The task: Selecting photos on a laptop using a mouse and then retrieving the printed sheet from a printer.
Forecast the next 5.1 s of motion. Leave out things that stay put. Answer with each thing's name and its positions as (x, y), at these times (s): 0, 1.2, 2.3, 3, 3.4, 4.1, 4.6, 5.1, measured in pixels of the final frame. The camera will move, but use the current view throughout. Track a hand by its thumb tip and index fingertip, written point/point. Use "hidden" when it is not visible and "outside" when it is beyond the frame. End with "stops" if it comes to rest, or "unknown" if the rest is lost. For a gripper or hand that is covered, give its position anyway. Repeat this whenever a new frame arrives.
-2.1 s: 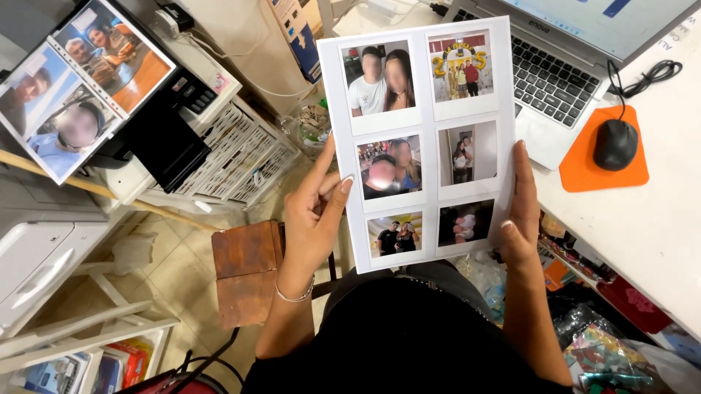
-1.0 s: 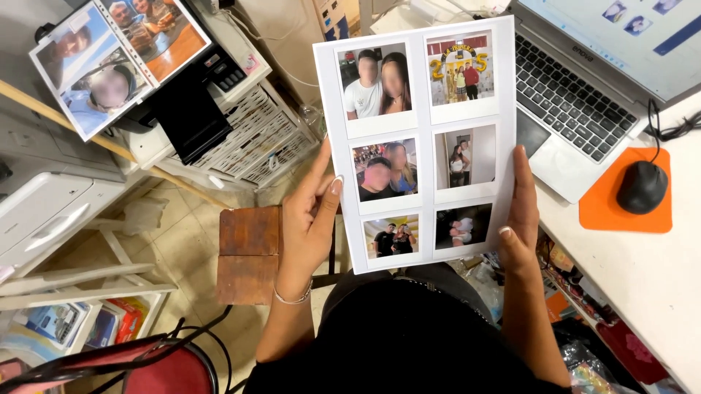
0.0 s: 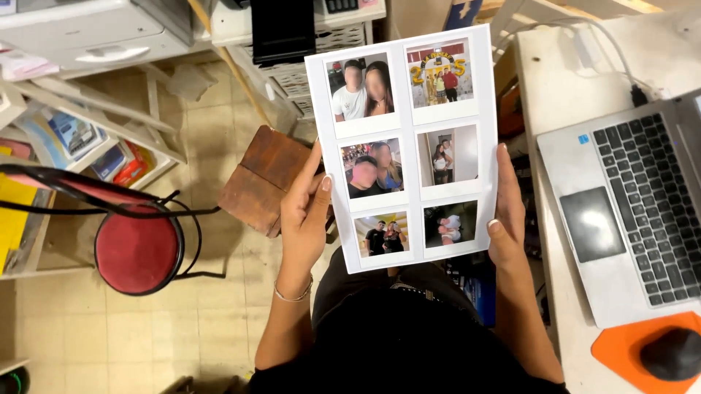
white sheet with six printed photos: (409, 153) (246, 32) outside (233, 13) (246, 33) (215, 3) (243, 61) (229, 177)
left hand: (322, 183)/(316, 148) (205, 66)/(207, 59) (182, 3)/outside (191, 45)/(195, 45) (205, 57)/(209, 56) (151, 30)/(158, 14) (174, 99)/(187, 76) (162, 219)/(176, 188)
right hand: (491, 230)/(504, 149) (287, 27)/(295, 2) outside (280, 13)/outside (288, 29)/(292, 10) (271, 25)/outside (292, 98)/(316, 51) (275, 209)/(293, 154)

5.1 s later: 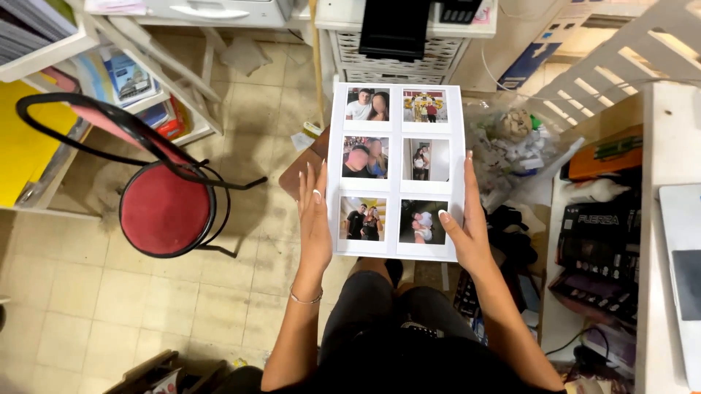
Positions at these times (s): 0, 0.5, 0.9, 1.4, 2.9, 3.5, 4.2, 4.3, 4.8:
white sheet with six printed photos: (395, 165) (240, 184) (126, 190) (97, 121) outside outside outside stops
left hand: (316, 194)/(324, 163) (129, 249)/(139, 214) outside outside outside outside outside outside outside
right hand: (441, 208)/(469, 158) (250, 226)/(264, 166) (102, 226)/(121, 169) (52, 150)/(65, 91) outside outside outside outside outside

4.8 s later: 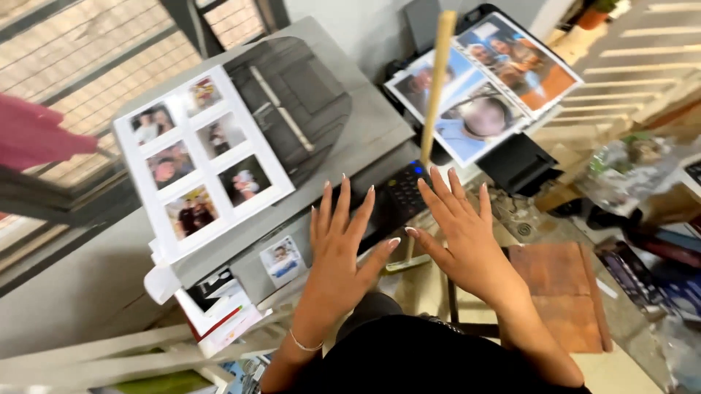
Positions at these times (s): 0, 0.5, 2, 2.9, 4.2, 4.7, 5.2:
left hand: (399, 244)/(373, 191) (621, 319)/(619, 255) outside outside outside outside outside
right hand: (410, 230)/(417, 183) (632, 306)/(666, 272) outside outside outside outside outside

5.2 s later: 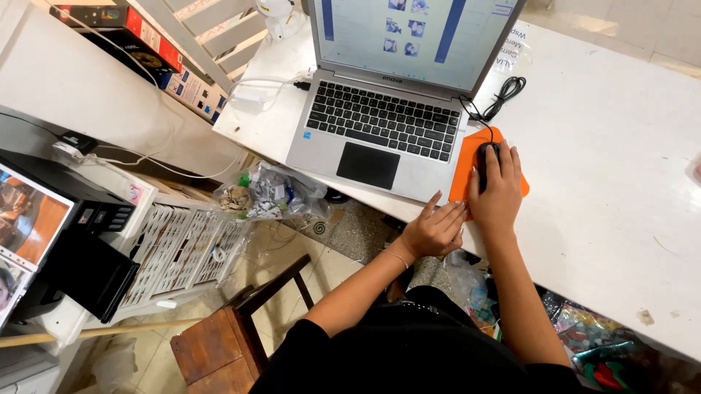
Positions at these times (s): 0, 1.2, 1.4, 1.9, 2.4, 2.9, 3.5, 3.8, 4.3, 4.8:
black wired computer mouse: (489, 166) (489, 181) stops
left hand: (463, 231)/(470, 211) (294, 329)/(256, 312) (277, 388)/(229, 386) outside outside outside outside outside outside outside
right hand: (476, 170)/(488, 148) (295, 326)/(269, 281) outside/(232, 352) outside outside outside outside outside outside outside

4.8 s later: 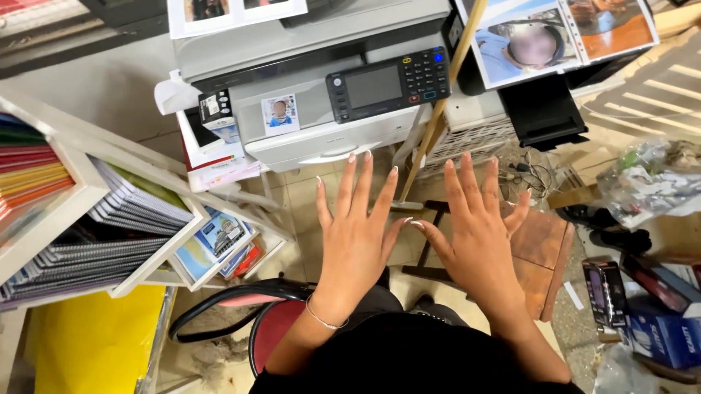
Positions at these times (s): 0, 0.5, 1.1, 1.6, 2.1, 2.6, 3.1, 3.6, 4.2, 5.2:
left hand: (405, 217)/(396, 171) (593, 297)/(629, 251) outside outside outside outside outside outside outside outside
right hand: (416, 223)/(448, 164) (599, 307)/(666, 264) outside outside outside outside outside outside outside outside

